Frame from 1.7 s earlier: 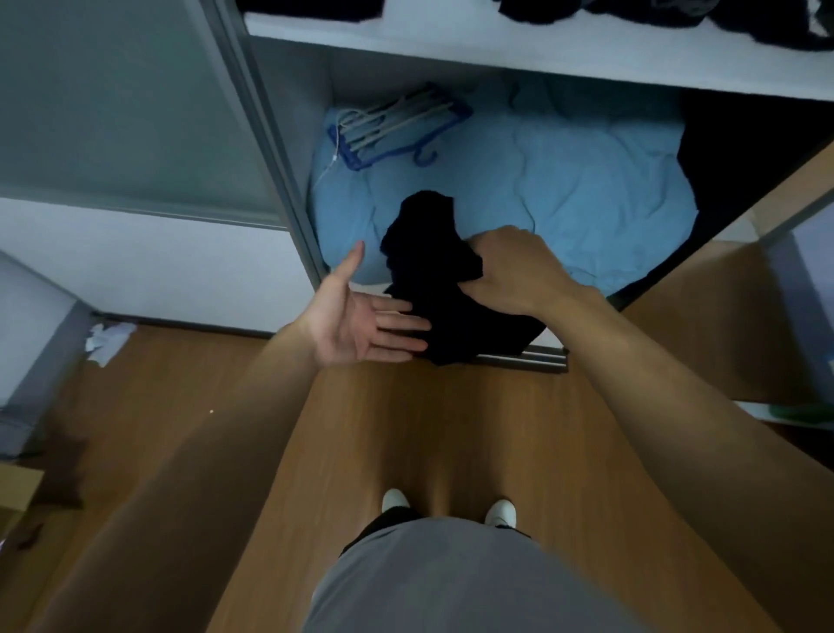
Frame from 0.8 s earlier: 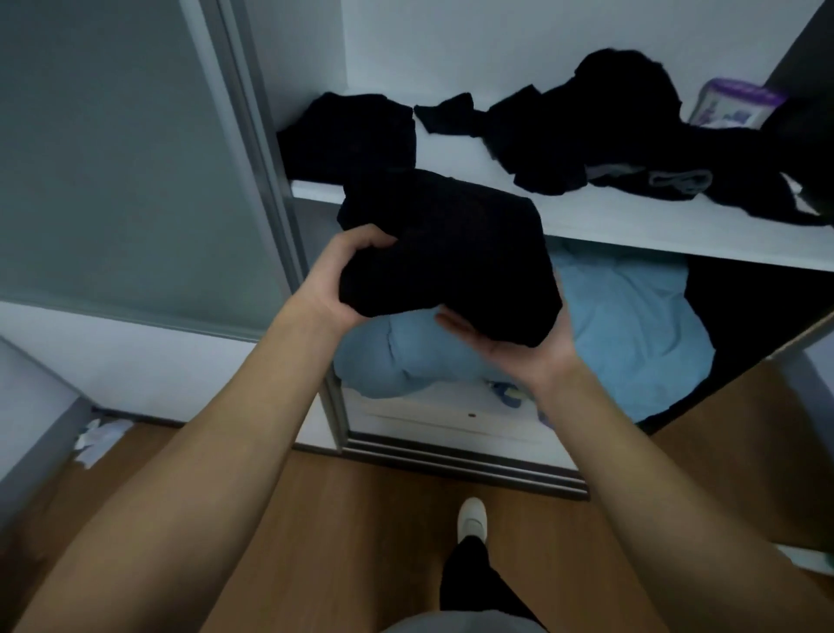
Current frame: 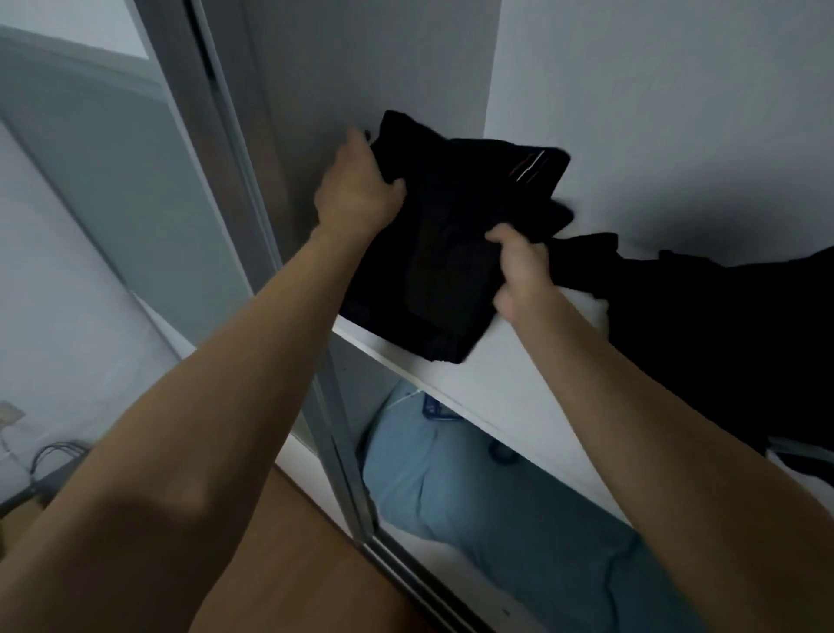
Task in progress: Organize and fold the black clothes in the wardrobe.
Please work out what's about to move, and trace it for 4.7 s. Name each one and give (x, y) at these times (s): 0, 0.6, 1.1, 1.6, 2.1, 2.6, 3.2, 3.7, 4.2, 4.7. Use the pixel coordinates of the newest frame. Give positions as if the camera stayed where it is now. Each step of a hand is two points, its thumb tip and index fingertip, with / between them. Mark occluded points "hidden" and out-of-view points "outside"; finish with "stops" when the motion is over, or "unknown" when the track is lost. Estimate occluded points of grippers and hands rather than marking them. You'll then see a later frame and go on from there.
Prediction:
folded black garment: (446, 238) (438, 260) (439, 282) (417, 263) stops
black drawstring shorts: (743, 339) (743, 339) (743, 339) (743, 339) (789, 352) outside outside (687, 384) outside outside
left hand: (408, 181)/(369, 148) (414, 168)/(404, 159) (470, 246)/(457, 221) (619, 279)/(622, 260) (738, 327)/(704, 341) (818, 547)/(747, 545) outside (806, 272)/(806, 307) (532, 580)/(518, 601) outside
right hand: (481, 240)/(489, 234) (488, 259)/(485, 250) (525, 240)/(523, 243) (743, 312)/(738, 305) outside outside outside outside/(812, 469) (524, 597)/(523, 561) outside

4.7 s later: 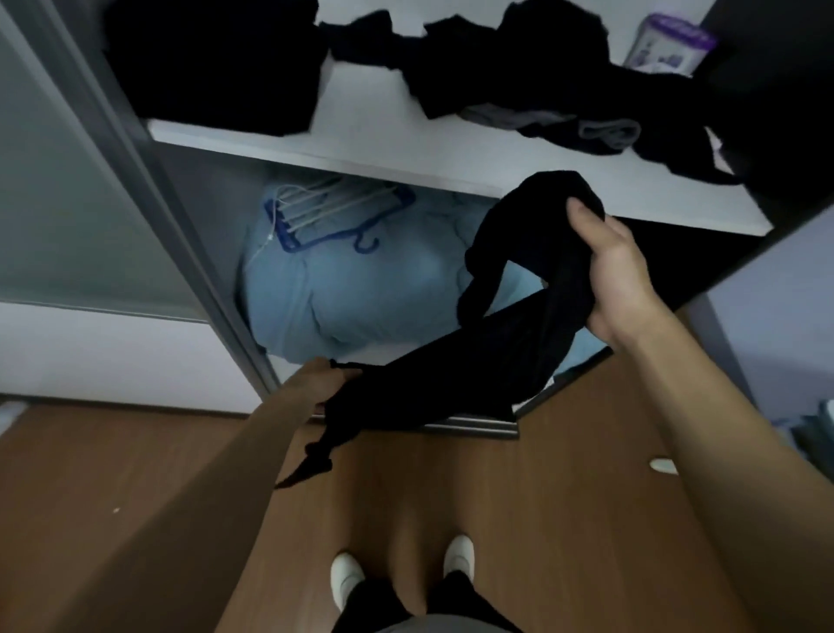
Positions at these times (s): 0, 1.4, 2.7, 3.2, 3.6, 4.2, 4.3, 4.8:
black drawstring shorts: (489, 346) (605, 398) (603, 406) (611, 417) (527, 426) (573, 427) (588, 436) (593, 465)
left hand: (362, 369)/(355, 378) (459, 235)/(481, 245) (420, 311)/(417, 320) (555, 244)/(563, 270) (393, 349)/(414, 333) (426, 336)/(455, 326) (453, 318)/(481, 313) (497, 333)/(486, 336)
right hand: (565, 199)/(545, 205) (507, 363)/(481, 357) (622, 285)/(604, 282) (447, 389)/(449, 394) (497, 320)/(481, 325) (542, 318)/(517, 323) (519, 354)/(507, 376) (495, 346)/(515, 369)

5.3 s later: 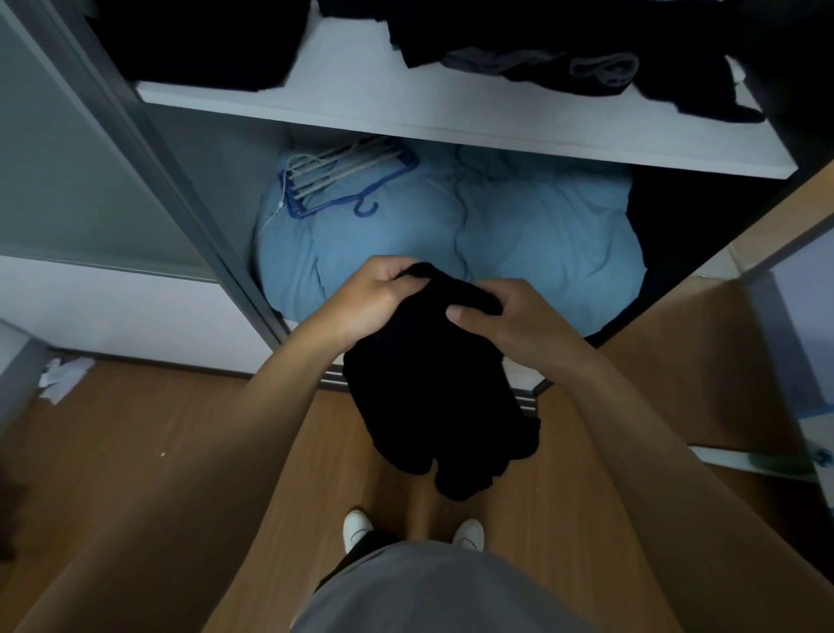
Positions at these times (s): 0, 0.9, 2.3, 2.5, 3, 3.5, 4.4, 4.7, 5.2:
black drawstring shorts: (433, 378) (445, 383) (464, 413) (471, 402) (442, 417) (424, 419) (472, 408) (471, 399) (429, 394)
left hand: (421, 283)/(437, 290) (388, 366)/(363, 369) (487, 365)/(481, 384) (463, 383)/(471, 382) (446, 363)/(457, 373) (433, 358)/(435, 342) (467, 357)/(442, 369) (430, 362)/(429, 367) (408, 343)/(438, 341)
right hand: (448, 311)/(449, 317) (548, 327)/(547, 343) (486, 342)/(476, 361) (480, 350)/(479, 385) (466, 386)/(476, 357) (454, 357)/(451, 356) (476, 319)/(512, 342) (502, 325)/(538, 346) (510, 370)/(470, 343)

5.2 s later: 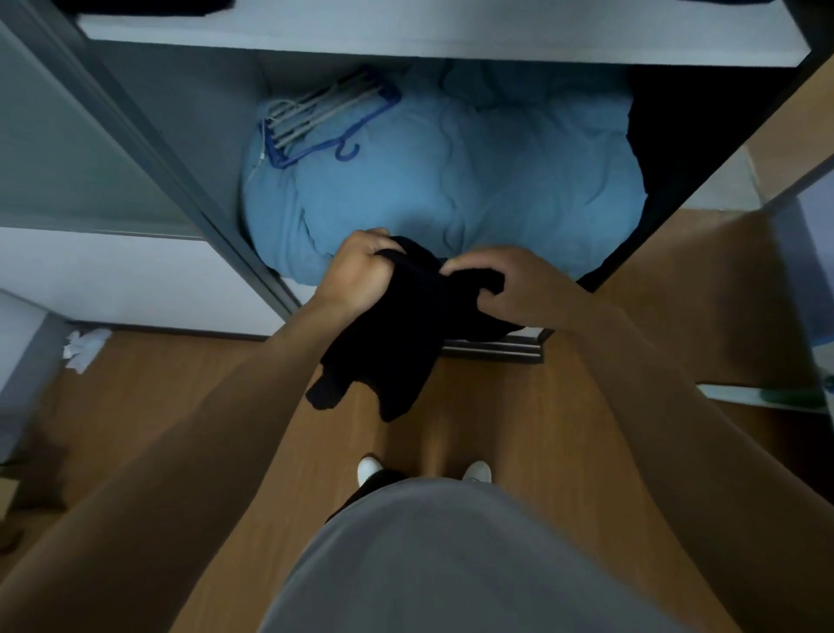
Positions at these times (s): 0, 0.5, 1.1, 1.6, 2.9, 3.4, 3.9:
black drawstring shorts: (401, 324) (387, 307) (417, 326) (403, 307) (382, 304) (398, 315) (396, 326)
left hand: (378, 273)/(409, 270) (354, 261)/(394, 253) (360, 298)/(355, 305) (349, 314)/(349, 318) (274, 269)/(287, 265) (279, 262)/(281, 274) (305, 261)/(301, 274)
right hand: (482, 294)/(441, 269) (435, 270)/(445, 287) (412, 246)/(412, 248) (393, 212)/(377, 207) (488, 263)/(464, 272) (423, 282)/(430, 279) (387, 290)/(413, 305)

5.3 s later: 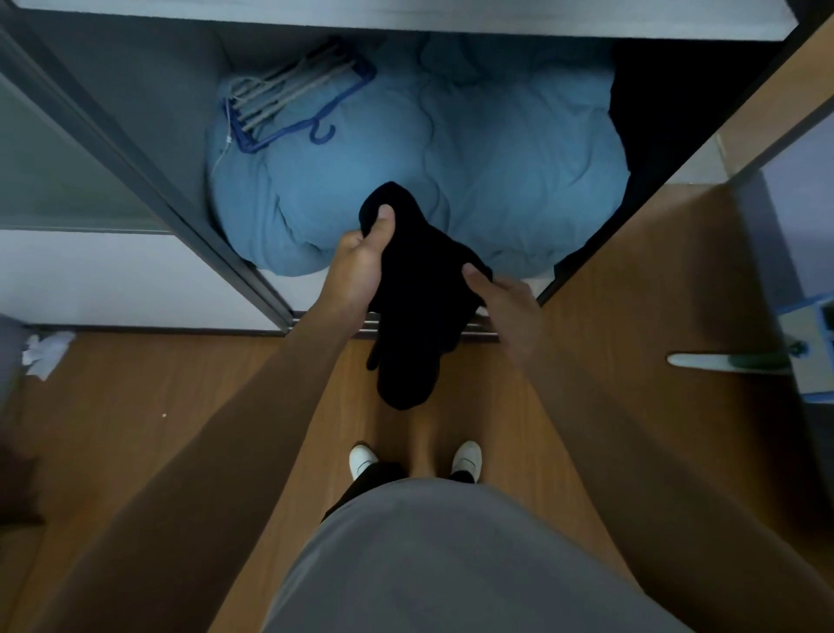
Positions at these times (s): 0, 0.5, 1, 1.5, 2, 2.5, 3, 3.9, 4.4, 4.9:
black drawstring shorts: (420, 294) (445, 271) (413, 303) (416, 313) (419, 286) (415, 308) (380, 316) (348, 296) (346, 282) (382, 297)
left hand: (392, 206)/(401, 238) (380, 207)/(395, 228) (344, 187)/(393, 214) (369, 242)/(392, 252) (358, 219)/(380, 226) (357, 261)/(347, 266) (317, 258)/(339, 244) (287, 236)/(295, 234) (276, 239)/(277, 219) (340, 275)/(353, 266)
right hand: (461, 265)/(457, 281) (540, 170)/(508, 181) (420, 259)/(419, 250) (444, 255)/(426, 262) (501, 202)/(472, 207) (486, 250)/(484, 249) (424, 308)/(435, 275) (385, 259)/(400, 261) (362, 233)/(371, 226) (417, 210)/(397, 222)

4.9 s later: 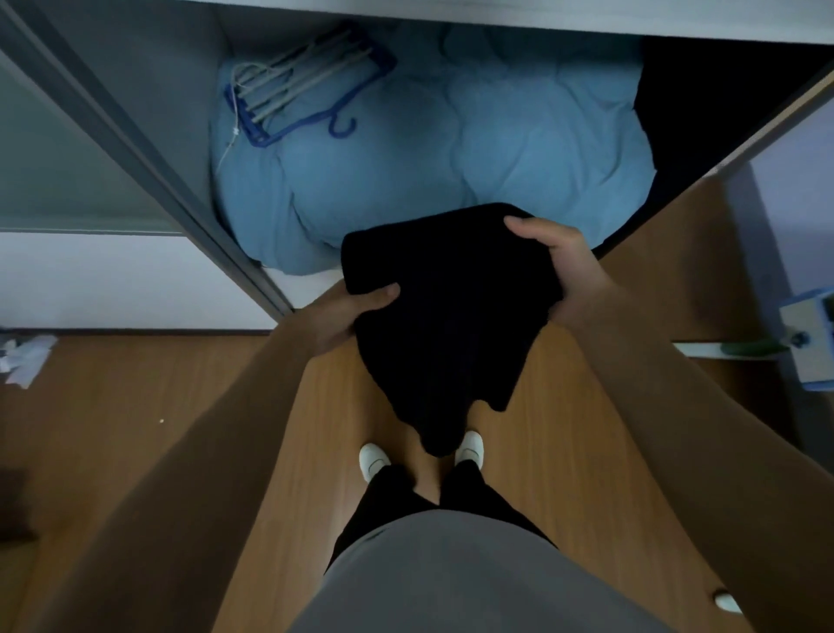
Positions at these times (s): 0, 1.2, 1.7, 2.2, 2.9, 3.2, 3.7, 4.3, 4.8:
black drawstring shorts: (450, 311) (542, 286) (528, 211) outside outside outside outside outside outside
left hand: (403, 287)/(405, 275) (474, 269)/(417, 236) (438, 219)/(425, 192) outside outside outside outside outside outside
right hand: (500, 222)/(475, 234) (614, 227)/(607, 211) (617, 165)/(586, 122) outside outside outside outside outside outside

